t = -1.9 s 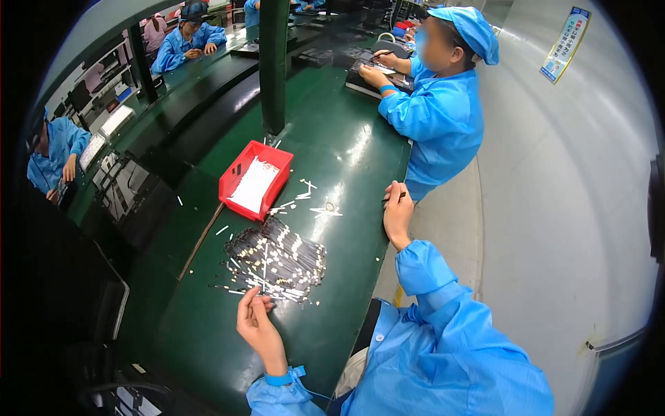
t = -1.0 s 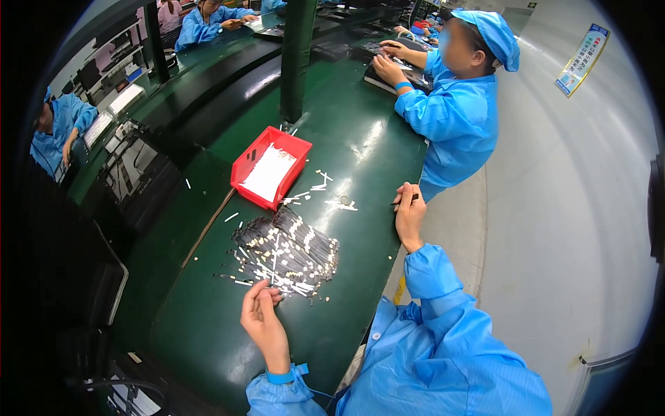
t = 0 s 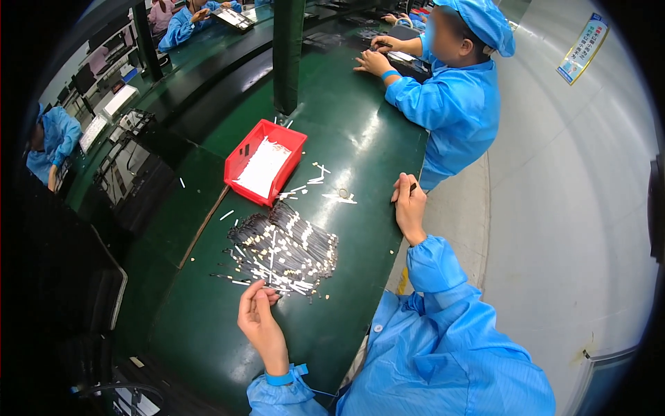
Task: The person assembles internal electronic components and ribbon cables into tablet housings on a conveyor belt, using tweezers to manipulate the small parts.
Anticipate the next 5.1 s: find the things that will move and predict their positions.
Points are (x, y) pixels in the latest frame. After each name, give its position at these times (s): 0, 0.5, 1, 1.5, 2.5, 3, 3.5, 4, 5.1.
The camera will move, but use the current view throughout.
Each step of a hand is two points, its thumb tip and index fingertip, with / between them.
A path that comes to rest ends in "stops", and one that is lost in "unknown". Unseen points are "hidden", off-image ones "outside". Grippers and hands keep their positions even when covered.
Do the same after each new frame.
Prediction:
small black tweezers: (414, 187) (403, 195) (406, 191) hidden hidden hidden hidden hidden hidden
left hand: (259, 290)/(262, 282) (262, 292)/(264, 283) (261, 292)/(263, 283) (268, 289)/(271, 279) (282, 281)/(283, 270) (281, 280)/(282, 272) (276, 283)/(278, 272) (277, 286)/(279, 275) (280, 288)/(279, 278)
right hand: (405, 174)/(397, 188) (390, 185)/(388, 197) (396, 182)/(393, 192) (397, 179)/(391, 185) (397, 174)/(398, 185) (392, 181)/(388, 182) (383, 182)/(382, 181) stops

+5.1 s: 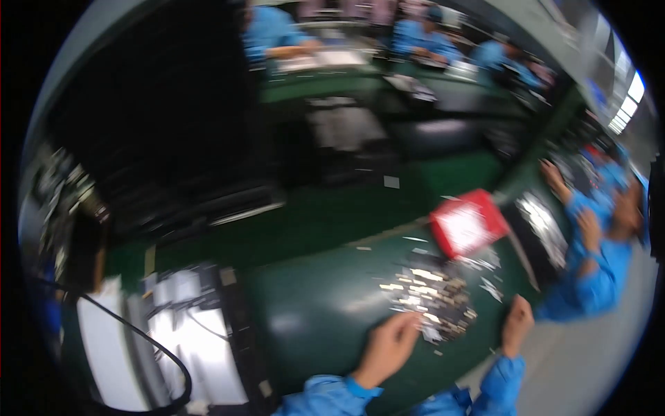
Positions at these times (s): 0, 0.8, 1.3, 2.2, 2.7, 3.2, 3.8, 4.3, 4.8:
stack of black tablet housings: (540, 237) (540, 237) (540, 237) (540, 237) (540, 237) (540, 237) (540, 237) (540, 237) (521, 240)
small black tweezers: hidden (517, 321) (518, 319) (515, 317) (517, 322) (518, 322) (518, 322) (550, 333) (565, 274)
right hand: (519, 301)/(517, 298) (517, 304)/(511, 309) (520, 303)/(512, 308) (512, 302)/(513, 306) (518, 304)/(512, 308) (519, 303)/(512, 308) (519, 303)/(511, 307) (564, 318)/(561, 303) (569, 262)/(559, 261)

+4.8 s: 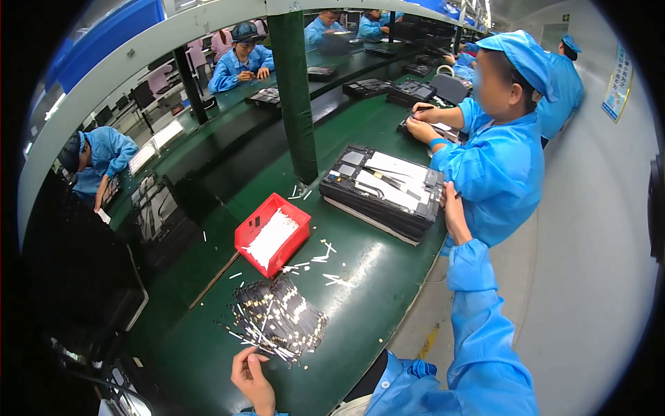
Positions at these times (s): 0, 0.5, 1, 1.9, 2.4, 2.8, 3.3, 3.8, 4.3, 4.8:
stack of black tablet housings: (381, 194) (381, 212) (407, 264) (266, 394) (272, 388) (263, 389) (235, 399) stops
black and silver tablet housing: (386, 181) (381, 204) (407, 260) (254, 393) (257, 391) (243, 393) stops
thin black ribbon cable: hidden hidden hidden hidden hidden hidden outside outside outside (252, 409)
small black tweezers: (457, 196) (437, 189) (501, 266) (340, 326) (323, 307) (323, 312) outside outside outside outside
left hand: (254, 354)/(257, 348) (356, 231)/(343, 222) (370, 324)/(346, 296) outside outside outside outside outside outside outside
right hand: (453, 181)/(441, 187) (427, 179)/(407, 183) (486, 249)/(449, 243) (315, 328)/(312, 331) (304, 314)/(312, 309) (309, 324)/(325, 319) outside outside outside outside

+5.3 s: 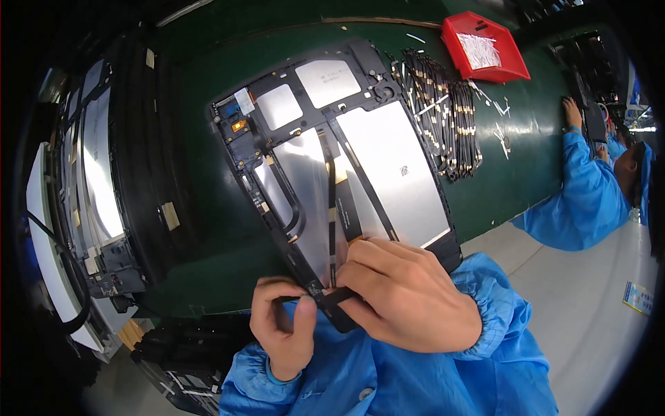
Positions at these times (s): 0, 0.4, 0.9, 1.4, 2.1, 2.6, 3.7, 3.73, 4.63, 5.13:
thin black ribbon cable: (332, 208) (327, 211) (293, 223) (298, 223) (329, 317) hidden (260, 335) (261, 336) (279, 290) (289, 284)
small black tweezers: (337, 296) (338, 294) (329, 291) (336, 286) hidden hidden hidden hidden (392, 281) hidden
left hand: (310, 297)/(297, 289) (311, 294)/(296, 288) (312, 293)/(296, 286) (309, 292)/(300, 287) (334, 314)/(333, 299) (330, 291)/(328, 273) (313, 289)/(296, 279) (311, 288)/(291, 278) (319, 274)/(311, 263) (319, 272)/(312, 264)
right hand: (348, 300)/(351, 286) (349, 296)/(351, 283) (341, 297)/(340, 282) (347, 294)/(342, 281) (339, 313)/(341, 307) (356, 301)/(353, 298) (515, 64)/(517, 56) (515, 66)/(518, 55) (372, 300)/(353, 283) (372, 302)/(348, 287)

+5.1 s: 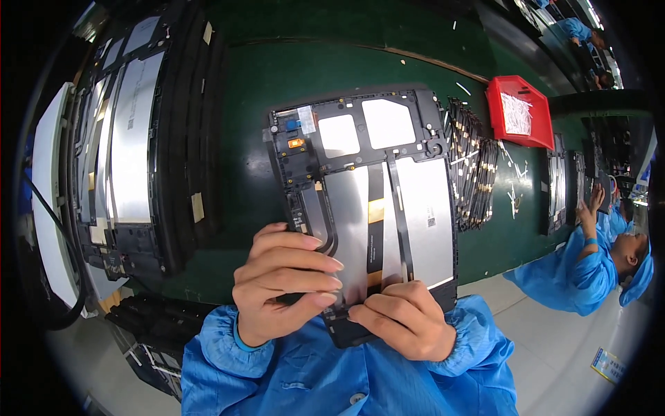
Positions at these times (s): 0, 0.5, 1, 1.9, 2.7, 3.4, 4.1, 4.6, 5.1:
black and silver tablet housing: (367, 211) (367, 211) (367, 211) (367, 211) (367, 211) (472, 148) outside stops
thin black ribbon cable: (303, 295) (346, 270) (346, 268) (349, 231) (347, 231) (438, 198) hidden hidden hidden
left hand: (337, 292)/(333, 284) (351, 256)/(349, 248) (352, 251)/(352, 248) (326, 339)/(344, 257) (316, 290)/(345, 215) (276, 260)/(328, 85) (239, 185)/(278, 111) (196, 169)/(239, 89) (242, 207)/(255, 162)
right hand: (371, 324)/(356, 308) (368, 325)/(355, 311) (370, 323)/(355, 309) (364, 324)/(358, 315) (336, 354)/(344, 300) (523, 213)/(521, 172) outside (467, 193)/(472, 189) (461, 226)/(460, 227)

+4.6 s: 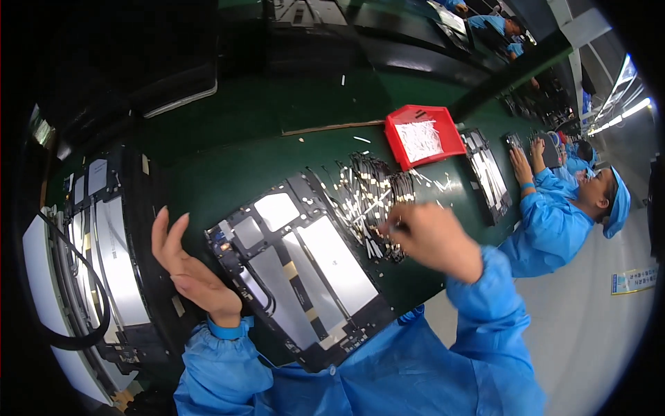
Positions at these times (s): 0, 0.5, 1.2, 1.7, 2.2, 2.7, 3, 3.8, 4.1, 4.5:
thin black ribbon cable: hidden (396, 233) (364, 380) (353, 325) (327, 291) (328, 292) (327, 288) (280, 300) (277, 299) (288, 374)
small black tweezers: hidden hidden (380, 370) (351, 341) (325, 336) (323, 337) (323, 336) (309, 344) (308, 345) (314, 352)
left hand: (169, 280)/(181, 212) (207, 299)/(207, 265) (356, 385)/(351, 376) (307, 385)/(297, 359) (282, 366)/(292, 357) (296, 351)/(283, 345) (290, 350)/(284, 344) (296, 354)/(282, 350) (295, 351)/(275, 345) (287, 365)/(283, 355)
right hand: (391, 230)/(397, 224) (397, 259)/(399, 259) (355, 397)/(366, 392) (327, 354)/(330, 348) (322, 345)/(319, 333) (320, 341)/(316, 331) (319, 342)/(316, 331) (316, 349)/(307, 337) (315, 349)/(307, 337) (305, 354)/(304, 339)

